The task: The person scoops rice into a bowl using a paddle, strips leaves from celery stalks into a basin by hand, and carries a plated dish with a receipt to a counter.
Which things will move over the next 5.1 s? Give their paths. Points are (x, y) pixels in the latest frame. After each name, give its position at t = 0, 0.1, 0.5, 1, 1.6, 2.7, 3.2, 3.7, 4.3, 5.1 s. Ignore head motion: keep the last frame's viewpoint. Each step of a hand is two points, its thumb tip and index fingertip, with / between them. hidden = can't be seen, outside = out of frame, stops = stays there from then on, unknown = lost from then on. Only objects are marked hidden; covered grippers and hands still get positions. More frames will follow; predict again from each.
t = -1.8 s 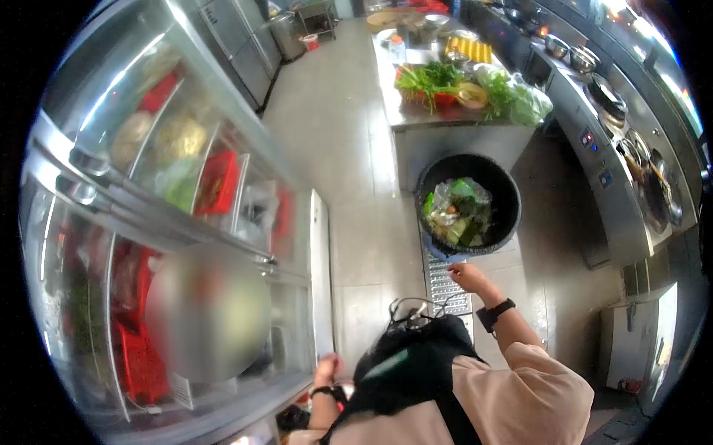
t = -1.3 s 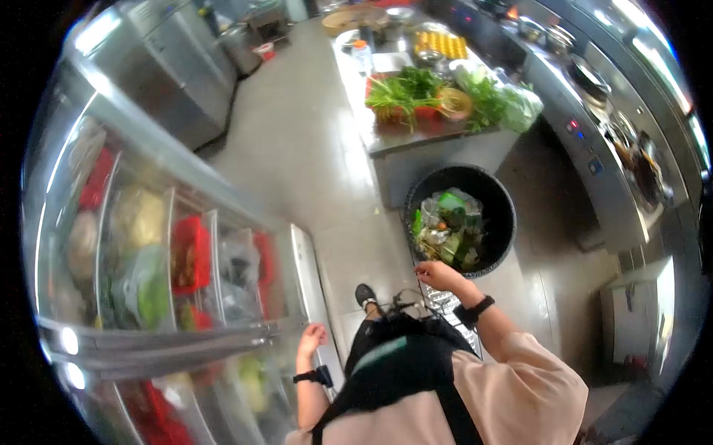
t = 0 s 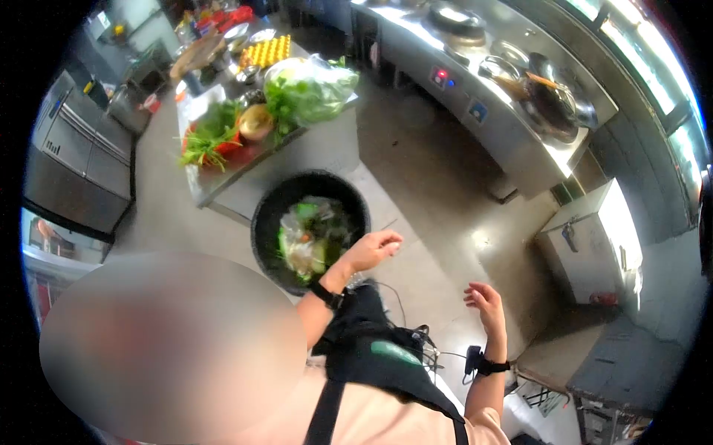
long celery bunch with root: (285, 102) (285, 102) (285, 102) (282, 90) (278, 113) (287, 48) (295, 73) (281, 104) (270, 108) (269, 107)
left hand: (395, 247)/(399, 242) (400, 228)/(404, 224) (389, 147)/(390, 145) (348, 122)/(346, 123) (334, 117)/(331, 119) (280, 133)/(272, 130) (277, 136)/(263, 129) (274, 168)/(275, 173) (262, 184)/(268, 179) (266, 181)/(271, 181)
right hand: (474, 291)/(470, 285) (476, 254)/(471, 249) (421, 86)/(415, 88) (288, 53)/(289, 58) (278, 65)/(279, 69) (283, 9)/(277, 11) (279, 43)/(270, 45) (262, 74)/(256, 75) (255, 75)/(251, 76) (255, 79)/(250, 81)

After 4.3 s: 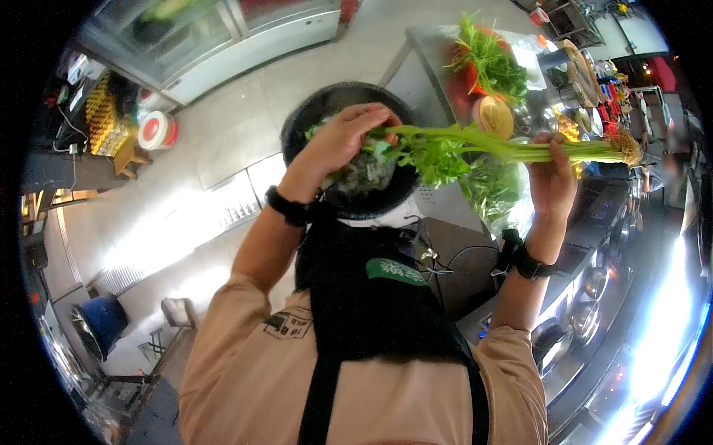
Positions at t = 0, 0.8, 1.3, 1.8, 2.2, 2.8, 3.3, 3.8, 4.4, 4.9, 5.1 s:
long celery bunch with root: (504, 148) (509, 148) (501, 142) (511, 142) (520, 138) (528, 137) (530, 140) (521, 137) (523, 125) (518, 196) (520, 183)
left hand: (387, 119)/(396, 128) (398, 123)/(399, 129) (383, 125)/(386, 126) (370, 119)/(366, 127) (352, 105)/(358, 116) (424, 131)/(416, 120) (411, 119)/(410, 117) (363, 103)/(370, 107) (386, 107)/(388, 93) (402, 159)/(417, 148) (407, 171)/(415, 156)
right hand: (556, 145)/(555, 138) (549, 144)/(549, 134) (531, 137)/(532, 129) (531, 135)/(534, 131) (553, 138)/(554, 129) (563, 144)/(560, 135) (567, 152)/(564, 142) (562, 152)/(557, 144) (594, 165)/(588, 150) (608, 209)/(613, 184) (618, 210)/(622, 192)

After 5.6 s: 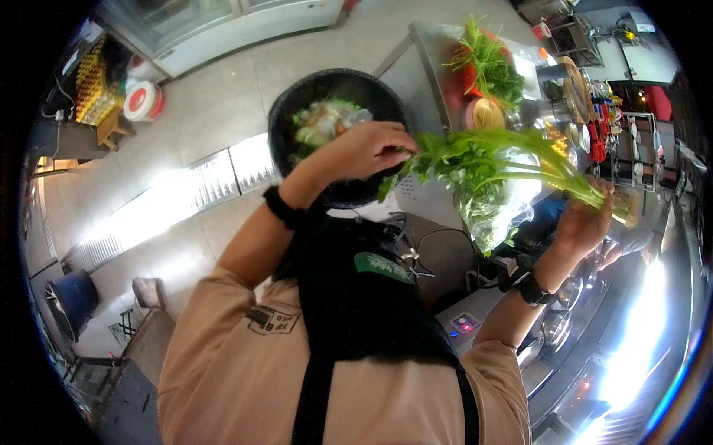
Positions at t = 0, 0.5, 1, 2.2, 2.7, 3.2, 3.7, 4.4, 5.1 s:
long celery bunch with root: (521, 161) (521, 147) (525, 149) (527, 172) (526, 162) (530, 158) (539, 160) (535, 159) (525, 164)
left hand: (407, 157)/(412, 150) (393, 133)/(396, 135) (381, 126)/(392, 127) (389, 134)/(390, 141) (373, 118)/(381, 128) (424, 144)/(441, 134) (438, 160)/(441, 156) (392, 113)/(404, 119) (429, 136)/(426, 125)
right hand: (612, 202)/(611, 192) (609, 200)/(607, 191) (606, 199)/(603, 190) (600, 209)/(601, 200) (591, 199)/(593, 190) (601, 198)/(598, 187) (599, 205)/(595, 196) (588, 201)/(585, 189) (583, 200)/(579, 189)

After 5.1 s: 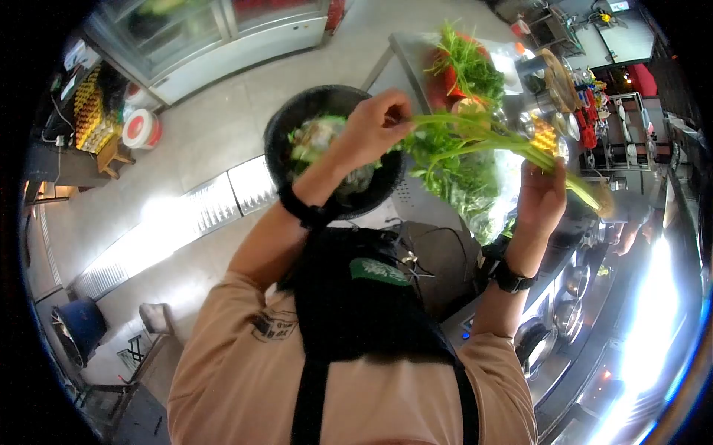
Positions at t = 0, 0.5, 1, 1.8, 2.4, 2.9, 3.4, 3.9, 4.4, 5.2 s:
long celery bunch with root: (504, 141) (499, 143) (504, 137) (503, 128) (503, 127) (502, 133) (510, 125) (508, 124) (512, 134) (513, 141)
left hand: (410, 125)/(406, 116) (409, 130)/(406, 129) (406, 124)/(404, 127) (410, 121)/(412, 126) (406, 110)/(410, 113) (399, 118)/(399, 119) (364, 115)/(366, 118) (414, 128)/(415, 119) (411, 148)/(417, 143) (399, 130)/(402, 129)
right hand: (565, 166)/(559, 156) (559, 160)/(552, 151) (560, 160)/(559, 150) (563, 155)/(557, 146) (560, 152)/(554, 143) (557, 153)/(552, 144) (572, 164)/(567, 152) stops

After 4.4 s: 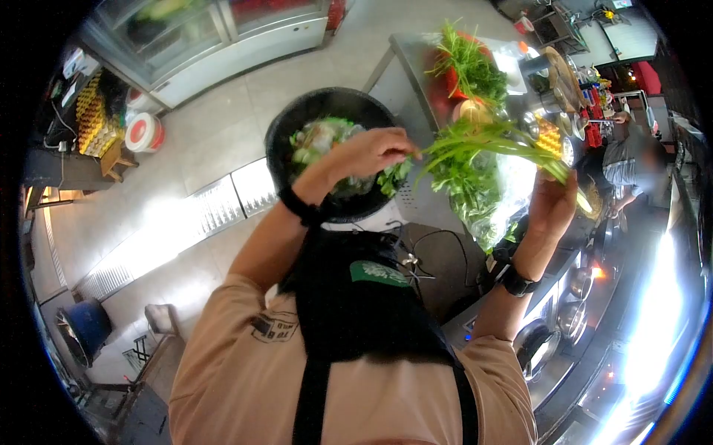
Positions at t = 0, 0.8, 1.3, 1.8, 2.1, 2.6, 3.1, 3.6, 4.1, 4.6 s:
long celery bunch with root: (513, 142) (513, 150) (514, 135) (518, 137) (522, 146) (527, 175) (518, 186) (518, 186) (514, 186) (512, 175)
left hand: (407, 159)/(413, 153) (395, 139)/(398, 138) (375, 126)/(376, 121) (422, 154)/(432, 143) (413, 153)/(419, 155) (372, 120)/(372, 129) (433, 151)/(448, 132) (434, 185)/(433, 174) (429, 194)/(430, 188) (421, 140)/(418, 139)
right hand: (573, 176)/(569, 165) (571, 175)/(565, 167) (586, 179)/(581, 168) (585, 180)/(580, 169) (589, 184)/(584, 177) (593, 196)/(589, 185) (555, 185)/(555, 171) (539, 180)/(540, 166) (534, 176)/(535, 162) (535, 167)/(536, 158)

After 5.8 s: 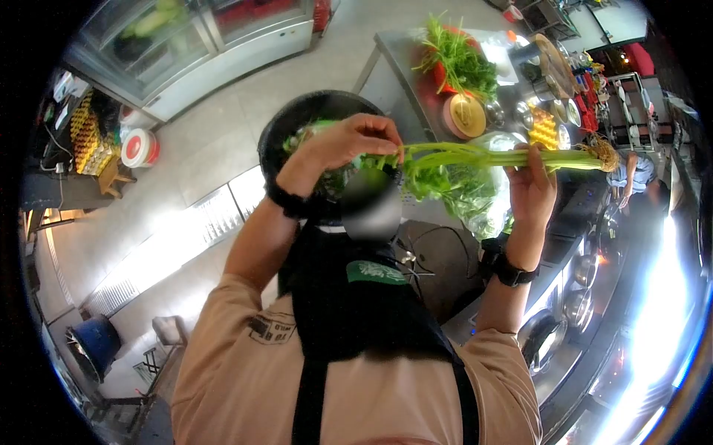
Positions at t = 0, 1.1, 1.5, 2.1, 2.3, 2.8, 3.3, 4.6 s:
long celery bunch with root: (500, 158) (499, 153) (501, 169) (530, 179) (529, 181) (505, 155) (517, 124) (519, 110)
left hand: (396, 148)/(400, 152) (388, 124)/(388, 129) (376, 119)/(376, 110) (401, 183)/(408, 188) (400, 171)/(403, 184) (411, 150)/(406, 163) (373, 116)/(371, 104) (404, 117)/(406, 115)
right hand: (538, 154)/(534, 144) (541, 153)/(540, 146) (566, 168)/(562, 156) (567, 170)/(563, 156) (569, 169)/(564, 153) (562, 153)/(556, 142) (572, 149)/(567, 140) (570, 146)/(566, 136)

